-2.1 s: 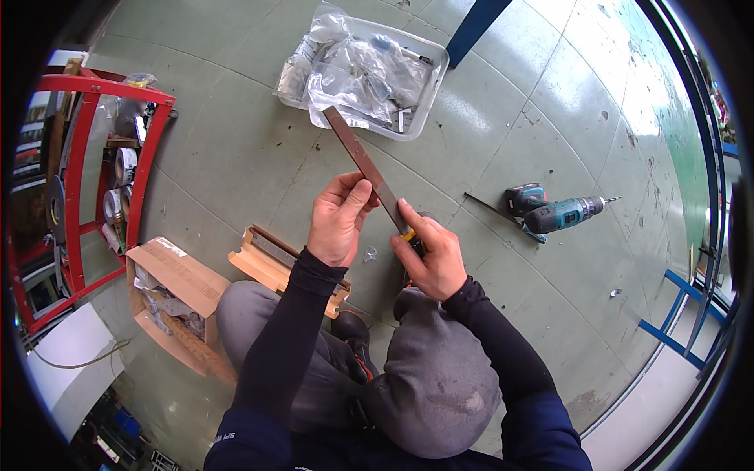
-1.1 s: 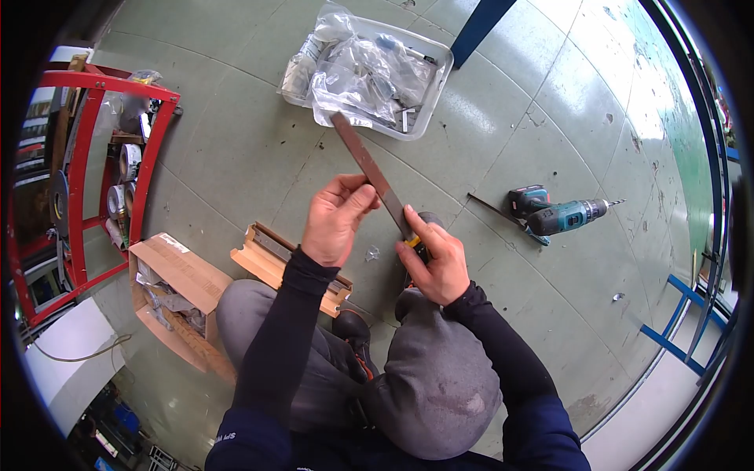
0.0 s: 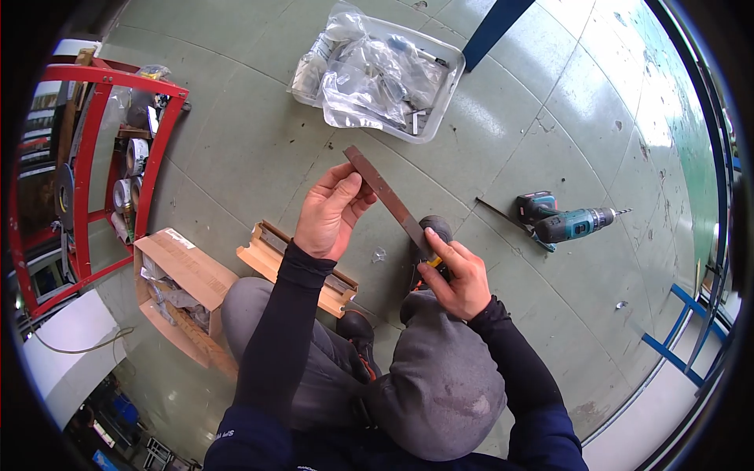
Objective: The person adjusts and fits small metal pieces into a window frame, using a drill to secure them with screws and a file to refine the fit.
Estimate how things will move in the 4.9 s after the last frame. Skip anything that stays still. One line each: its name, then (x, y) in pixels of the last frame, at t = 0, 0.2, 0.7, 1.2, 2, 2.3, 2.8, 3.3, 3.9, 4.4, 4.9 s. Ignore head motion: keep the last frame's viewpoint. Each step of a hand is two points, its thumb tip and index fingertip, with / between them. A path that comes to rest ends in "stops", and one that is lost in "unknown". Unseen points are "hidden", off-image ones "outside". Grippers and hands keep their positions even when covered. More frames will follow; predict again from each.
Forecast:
flat file with yellow and black handle: (398, 210) (396, 209) (395, 202) (396, 200) (439, 229) (440, 228) (440, 205) (421, 179) (388, 207) (388, 220) (385, 218)
small black fitting piece: (356, 173) (344, 171) (371, 174) (398, 177) (356, 213) (361, 218) stops
small black fitting piece: hidden hidden hidden hidden (327, 212) (319, 211) (348, 219) (401, 234) (384, 221) (360, 205) (366, 210)
left hand: (354, 177)/(359, 165) (348, 178)/(357, 170) (364, 184)/(372, 176) (380, 194)/(380, 182) (368, 213)/(363, 210) (326, 205)/(314, 210) (397, 209)/(388, 201) (394, 229)/(394, 228) (375, 215)/(377, 203) (362, 210)/(364, 198) (364, 214)/(368, 201)
right hand: (425, 270)/(429, 228) (424, 268)/(426, 227) (418, 263)/(422, 223) (418, 262)/(424, 221) (443, 272)/(452, 246) (441, 271)/(451, 246) (427, 256)/(439, 239) (401, 242)/(415, 227) (413, 244)/(417, 246) (413, 253)/(423, 261) (412, 254)/(419, 261)

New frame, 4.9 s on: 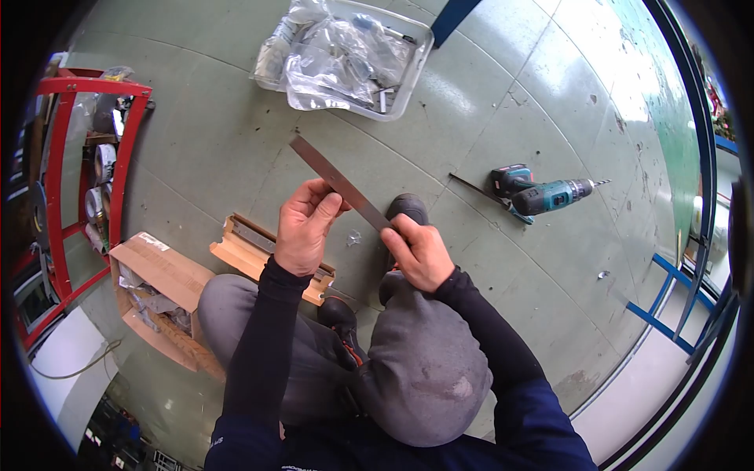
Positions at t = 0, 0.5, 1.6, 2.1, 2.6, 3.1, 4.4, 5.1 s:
flat file with yellow and black handle: (356, 199) (351, 197) (383, 181) (357, 197) (355, 191) (351, 189) (355, 197) (358, 198)
small black fitting piece: (335, 192) (323, 184) (307, 181) (328, 186) (338, 188) (329, 183) hidden (326, 178)
left hand: (333, 196)/(337, 182) (322, 189)/(330, 178) (297, 184)/(314, 175) (327, 189)/(331, 176) (334, 190)/(337, 177) (322, 186)/(327, 175) (314, 181)/(329, 180) (324, 182)/(330, 175)
right hand: (387, 234)/(395, 241) (381, 232)/(393, 238) (397, 219)/(404, 230) (383, 230)/(391, 237) (377, 223)/(388, 233) (375, 228)/(388, 236) (382, 227)/(393, 233) (382, 229)/(394, 235)

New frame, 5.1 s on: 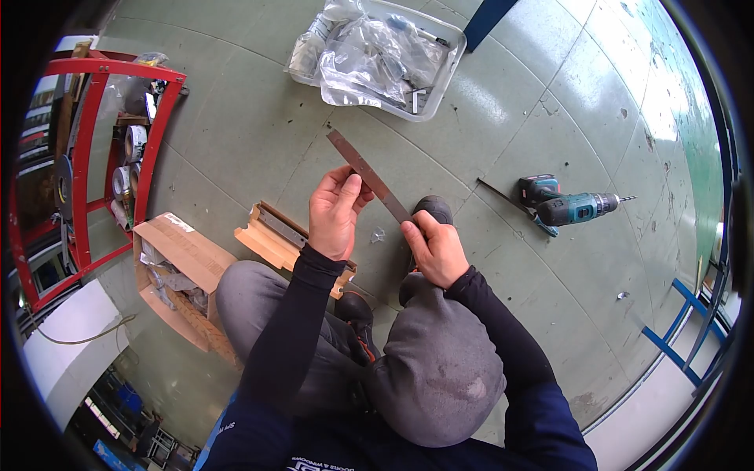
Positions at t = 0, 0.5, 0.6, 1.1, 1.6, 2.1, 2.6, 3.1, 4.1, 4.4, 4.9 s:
flat file with yellow and black handle: (384, 194) (384, 182) (383, 188) (372, 189) (375, 187) (373, 191) (375, 197) (374, 193) (441, 145) stops
small black fitting piece: (353, 172) (344, 166) (339, 164) (339, 163) (338, 162) (338, 162) hidden hidden (310, 194) (89, 309) hidden
left hand: (351, 176)/(358, 169) (332, 168)/(345, 165) (327, 167)/(339, 164) (336, 169)/(348, 172) (348, 167)/(359, 172) (339, 167)/(344, 164) (336, 167)/(342, 166) (334, 166)/(348, 162) (283, 181)/(324, 182) (96, 305)/(116, 281) unknown
right hand: (405, 227)/(416, 234) (404, 215)/(415, 224) (405, 221)/(414, 229) (394, 220)/(406, 229) (394, 217)/(405, 228) (392, 221)/(404, 232) (392, 220)/(404, 232) (394, 222)/(408, 230) (323, 219)/(315, 175) (102, 358)/(59, 323) unknown

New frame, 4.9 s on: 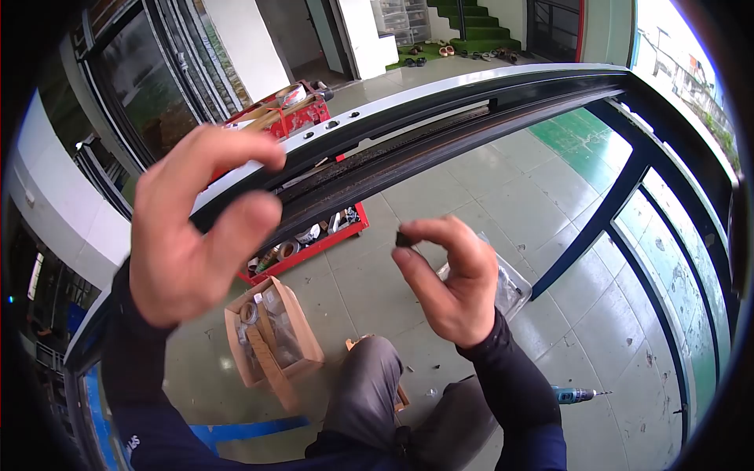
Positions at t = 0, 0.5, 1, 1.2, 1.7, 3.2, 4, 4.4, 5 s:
small black fitting piece: (404, 239) (322, 168) (319, 168) (324, 166) (323, 170) hidden hidden hidden hidden
left hand: (279, 216)/(279, 150) (340, 104)/(343, 146) (338, 108)/(337, 151) (338, 107)/(328, 157) (337, 108)/(327, 158) (302, 100)/(311, 132) (290, 94)/(295, 124) (303, 93)/(304, 122) (327, 87)/(327, 119)
right hand: (401, 258)/(407, 235) (320, 178)/(336, 167) (329, 179)/(333, 167) (334, 176)/(341, 165) (331, 177)/(345, 173) (326, 201)/(343, 188) (343, 214)/(355, 192) (344, 205)/(354, 179) (350, 158)/(352, 122)

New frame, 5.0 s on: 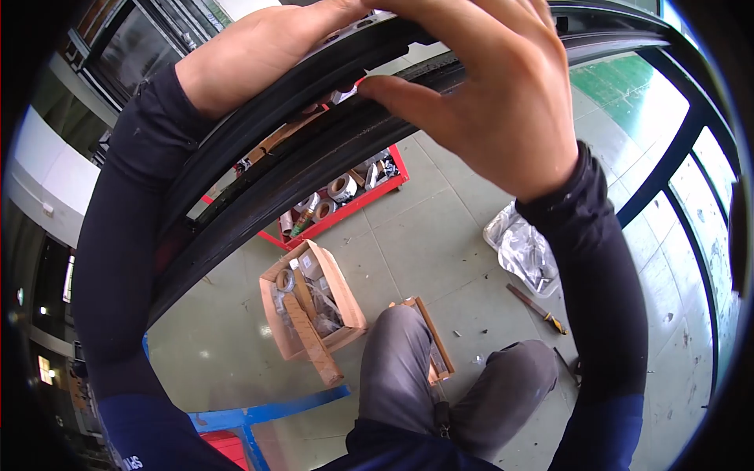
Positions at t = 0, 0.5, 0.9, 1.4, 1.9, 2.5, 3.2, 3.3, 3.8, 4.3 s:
flat file with yellow and black handle: (536, 309) (536, 309) (536, 309) (534, 312) (586, 284) (485, 296) (429, 289) (439, 282) (477, 247) (455, 278)
left hand: outside/(354, 29) (356, 30)/(341, 82) unknown
right hand: (397, 60)/outside (560, 248)/(564, 246) unknown

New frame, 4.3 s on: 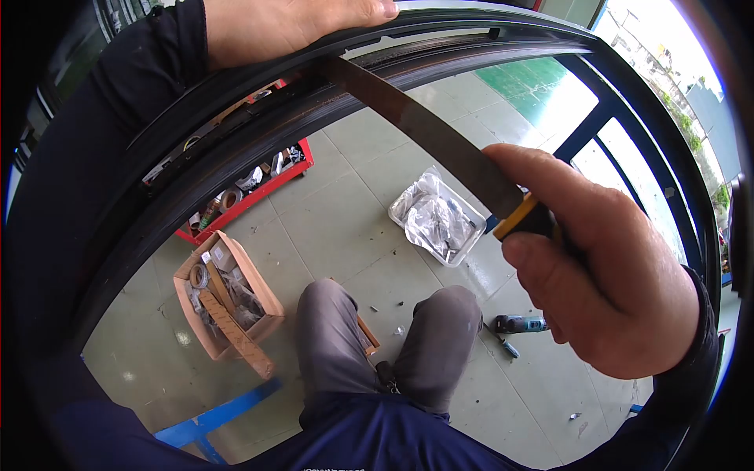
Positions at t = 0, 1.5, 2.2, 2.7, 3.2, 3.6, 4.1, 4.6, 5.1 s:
flat file with yellow and black handle: (465, 165) (465, 160) (447, 154) (460, 150) (452, 137) (451, 148) (433, 144) (421, 164) (448, 156)
left hand: (404, 5)/(349, 55) (402, 5)/(331, 65) (419, 4)/(345, 65) (297, 63)/(322, 59) (304, 69)/(315, 68) (303, 61)/(306, 64) (299, 68)/(298, 59) (285, 64)/(300, 48) (293, 49)/(304, 42)
right hand: (522, 238)/(489, 157) (512, 218)/(483, 149) (509, 185)/(473, 174) (502, 196)/(474, 182) (484, 213)/(492, 179) (478, 218)/(496, 190) (480, 214)/(492, 177) (471, 240)/(528, 265) (495, 232)/(550, 204)

